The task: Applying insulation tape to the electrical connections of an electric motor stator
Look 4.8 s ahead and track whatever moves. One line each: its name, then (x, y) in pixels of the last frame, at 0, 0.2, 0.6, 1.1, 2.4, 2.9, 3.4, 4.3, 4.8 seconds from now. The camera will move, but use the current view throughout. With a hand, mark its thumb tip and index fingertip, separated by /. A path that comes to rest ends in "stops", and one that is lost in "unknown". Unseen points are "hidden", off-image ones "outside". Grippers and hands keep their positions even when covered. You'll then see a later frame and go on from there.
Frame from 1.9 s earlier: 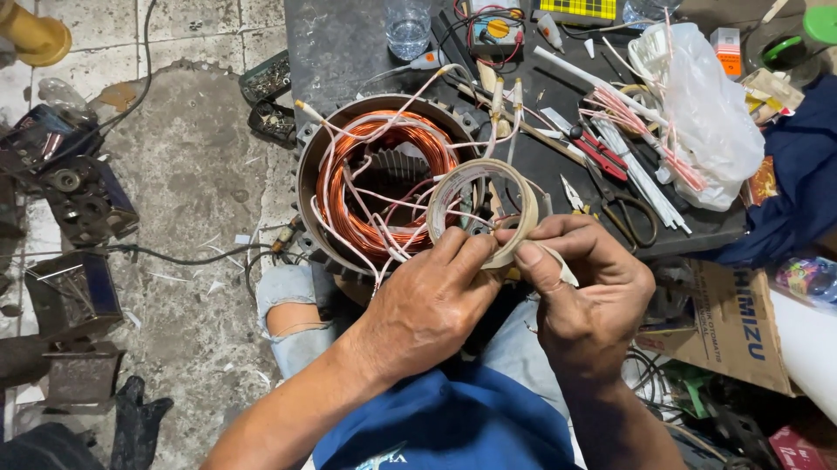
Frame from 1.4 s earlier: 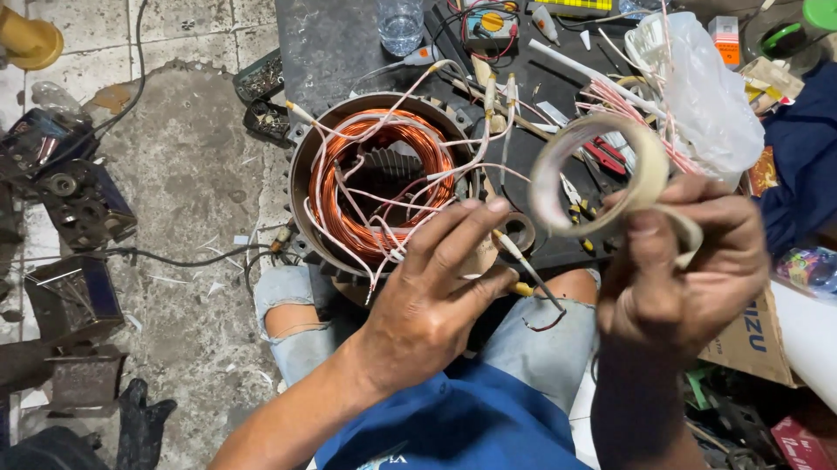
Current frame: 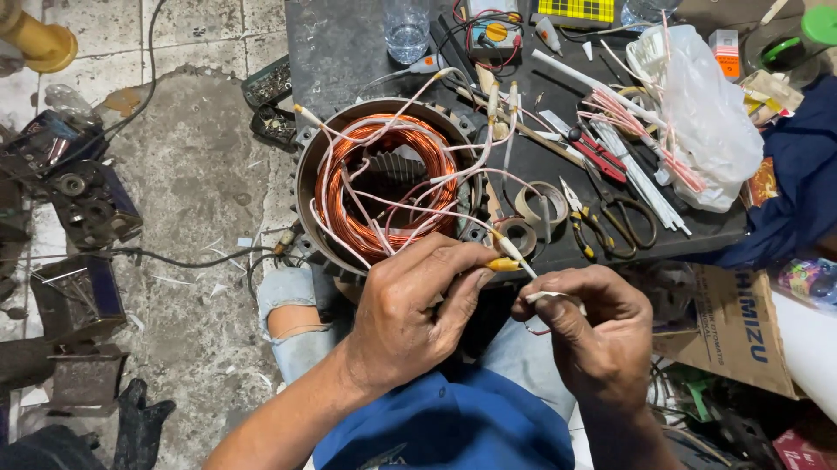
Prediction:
piece of beige masking tape: (555, 299) (531, 302) (516, 289) (501, 283) (512, 278) (514, 279) (506, 287) (513, 288) (505, 303)
left hand: (484, 269)/(495, 254) (484, 271)/(495, 253) (489, 274)/(496, 257) (484, 275)/(498, 257) (489, 285)/(504, 279) (489, 293)/(505, 286) (491, 297)/(499, 283) (491, 294)/(487, 292) (482, 295)/(495, 291)
right hand: (540, 305)/(545, 295) (525, 313)/(534, 300) (510, 299)/(516, 263) (513, 286)/(514, 272) (516, 296)/(503, 287) (520, 287)/(514, 283) (570, 295)/(524, 326) (525, 293)/(511, 290) (544, 321)/(521, 287)

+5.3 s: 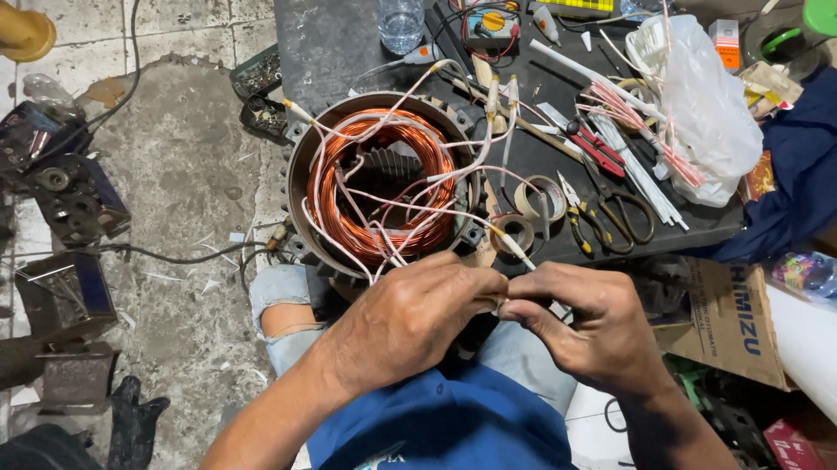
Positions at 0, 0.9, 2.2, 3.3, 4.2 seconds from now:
left hand: (490, 301)/(500, 289) (491, 305)/(489, 299) (477, 312)/(470, 311) (454, 301)/(457, 261) (367, 302)/(354, 302)
right hand: (503, 308)/(507, 304) (560, 293)/(529, 285) (503, 316)/(487, 306) (492, 304)/(494, 298) (634, 260)/(644, 254)

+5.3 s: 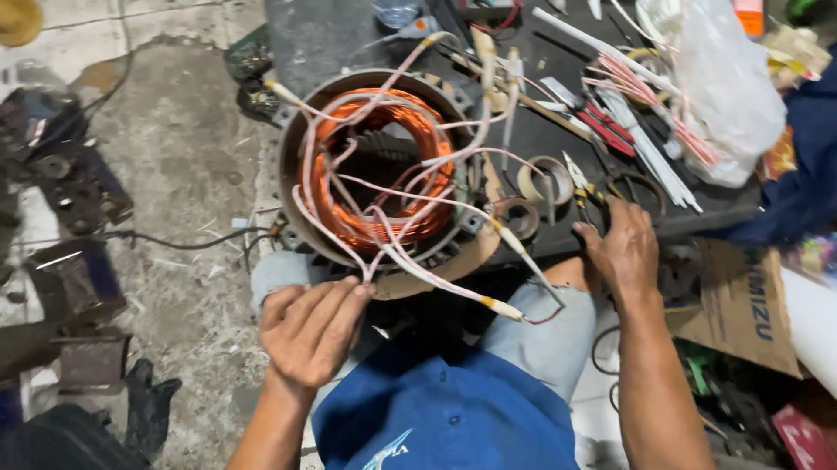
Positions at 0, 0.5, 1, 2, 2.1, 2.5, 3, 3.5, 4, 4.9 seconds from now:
yellow-handled pliers: (585, 191) (584, 194) (712, 212) (527, 215) (528, 204) (520, 81) (582, 103) (563, 209) (580, 213) (510, 236)
left hand: (371, 293)/(367, 289) (319, 185)/(290, 126) (347, 160)/(338, 130) (274, 112)/(286, 98) (272, 116)/(284, 102) (258, 184)/(257, 169) (293, 279)/(240, 268) (462, 215)/(493, 201) (473, 204)/(491, 212) (482, 205)/(486, 201)
right hand: (578, 225)/(611, 196) (594, 210)/(603, 198) (659, 207)/(673, 199) (499, 200)/(511, 191) (505, 191)/(512, 183) (495, 97)/(482, 87) (533, 112)/(543, 112) (495, 197)/(520, 196) (534, 210)/(537, 199) (498, 237)/(509, 230)

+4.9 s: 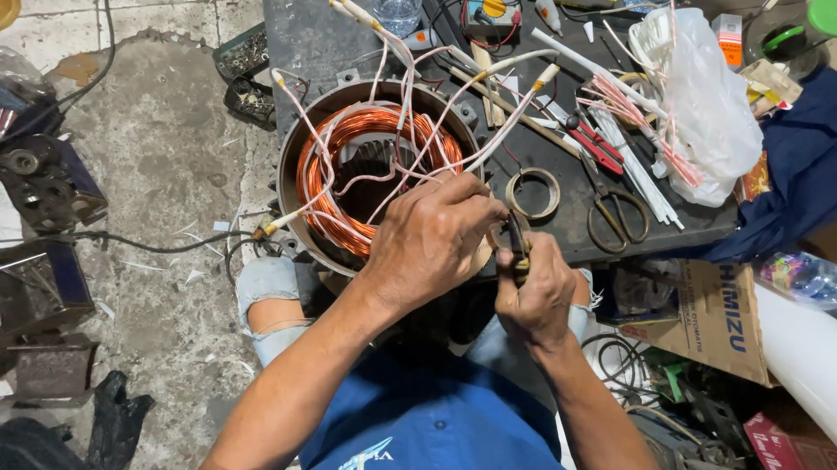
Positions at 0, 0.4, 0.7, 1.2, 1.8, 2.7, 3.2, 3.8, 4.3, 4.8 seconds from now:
yellow-handled pliers: (518, 248) (521, 260) (509, 261) (590, 207) (529, 247) (570, 204) stops
amber insulation tape roll: (504, 235) (504, 235) (504, 235) (504, 235) (504, 235) (520, 234) (540, 257) (531, 319) (526, 325) (530, 329)
left hand: (496, 219)/(500, 215) (491, 220)/(506, 210) (488, 218)/(507, 209) (502, 215)/(505, 213) (504, 216)/(506, 213) (506, 228)/(496, 225) (513, 312)/(516, 292) (537, 355)/(521, 319) (535, 366)/(524, 329) (549, 394)/(534, 331)
right hand: (505, 249)/(516, 242) (505, 283)/(494, 290) (503, 283)/(507, 250) (579, 220)/(592, 219) (521, 244)/(528, 226) (513, 237)/(528, 226) (556, 254)/(565, 237) (551, 328)/(573, 291) (575, 311)/(579, 288) (558, 326)/(555, 317)

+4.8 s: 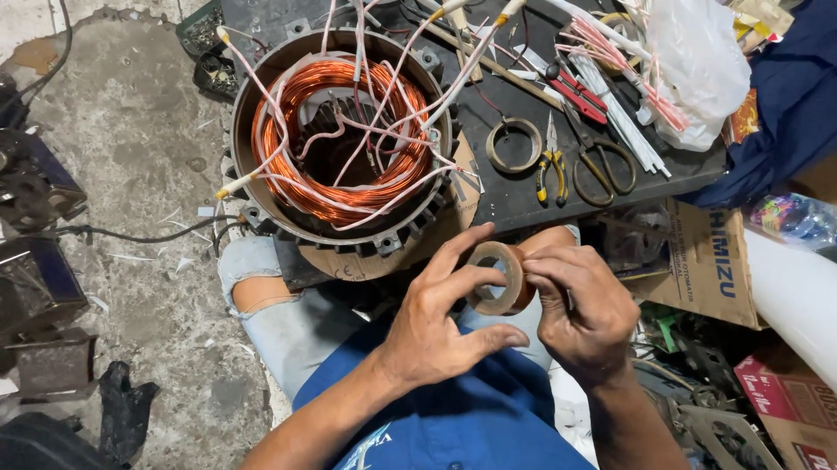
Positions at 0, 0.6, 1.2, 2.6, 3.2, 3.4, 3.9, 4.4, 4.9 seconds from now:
amber insulation tape roll: (498, 278) (499, 269) (483, 260) (477, 304) (469, 292) (470, 299) (435, 330) (401, 356) (387, 376)
dark metal scissors: (596, 157) (596, 157) (596, 157) (596, 157) (596, 157) (596, 157) (595, 156) (625, 163) (506, 327)
strip of amber insulation tape: hidden hidden hidden (520, 267) (521, 251) (515, 250) (447, 302) (412, 315) (383, 309)
left hand: (523, 343)/(508, 283) (514, 336)/(475, 282) (497, 302)/(485, 275) (507, 330)/(515, 272) (494, 301)/(482, 287) (488, 300)/(488, 294) (451, 311)/(454, 323) (412, 332)/(407, 331) (403, 372)/(406, 295)
right hand: (531, 275)/(529, 266) (515, 290)/(525, 249) (509, 274)/(513, 243) (559, 216)/(557, 219) (571, 201)/(570, 204) (545, 201)/(545, 199) (601, 182)/(616, 166) (624, 185)/(640, 183) (521, 379)/(540, 340)

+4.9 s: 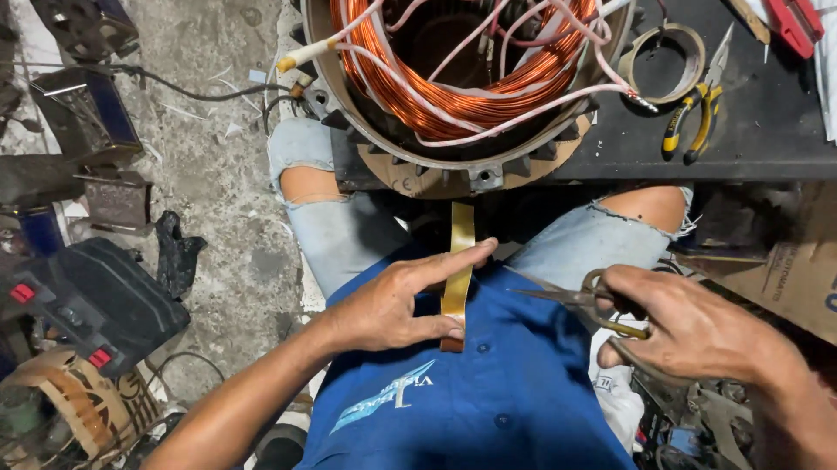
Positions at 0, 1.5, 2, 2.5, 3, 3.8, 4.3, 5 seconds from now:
motor stator with copper windings: (464, 55) (464, 55) (464, 55) (464, 55) (464, 55) (464, 55) (455, 13) (448, 11)
amber insulation tape roll: (451, 333) (454, 314) (529, 318) hidden hidden (626, 140) hidden hidden
dark metal scissors: (588, 300) (773, 113) (785, 114) stops
strip of amber insulation tape: (459, 255) (468, 254) (596, 249) (799, 217) (750, 195) (685, 119) (680, 119) (684, 111)
left hand: (469, 332)/(490, 244) (473, 353)/(495, 251) (534, 358)/(622, 292) (558, 207)/(623, 177) (591, 154)/(645, 117) (599, 116)/(651, 80) (617, 105)/(647, 81) (606, 87)/(612, 109)
right hand: (588, 360)/(618, 321) (752, 154)/(820, 114) (594, 244)/(582, 256) (807, 199)/(790, 197) (729, 191)/(717, 184) (642, 120)/(661, 89) (655, 104)/(663, 95) (662, 99)/(665, 91)

